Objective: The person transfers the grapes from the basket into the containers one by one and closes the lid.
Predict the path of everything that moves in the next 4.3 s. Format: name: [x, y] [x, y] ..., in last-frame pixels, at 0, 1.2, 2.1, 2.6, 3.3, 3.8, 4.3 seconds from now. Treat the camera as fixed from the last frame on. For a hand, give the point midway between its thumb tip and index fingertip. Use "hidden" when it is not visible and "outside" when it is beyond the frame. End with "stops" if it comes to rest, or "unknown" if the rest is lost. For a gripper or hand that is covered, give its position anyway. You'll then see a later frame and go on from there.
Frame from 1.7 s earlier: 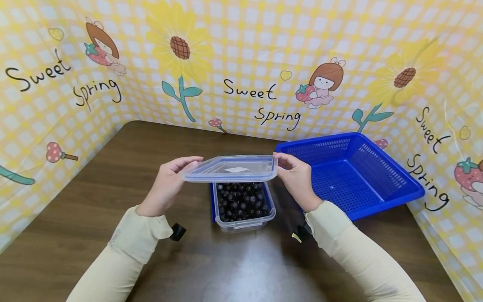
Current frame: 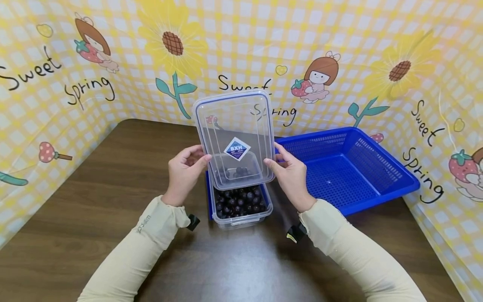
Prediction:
clear plastic lid with blue seal: [236, 142] [235, 159] [234, 168] [232, 172] [236, 173] [236, 176] [237, 179]
left hand: [201, 153] [201, 163] [202, 172] [199, 174] [204, 176] [205, 178] [206, 182]
right hand: [261, 151] [257, 161] [254, 169] [248, 175] [252, 177] stops

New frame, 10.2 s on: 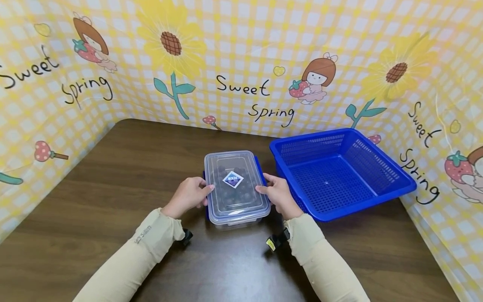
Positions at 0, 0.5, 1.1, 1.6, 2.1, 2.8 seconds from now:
left hand: [204, 188] [204, 188] [201, 185] [201, 183] [200, 177] [201, 175]

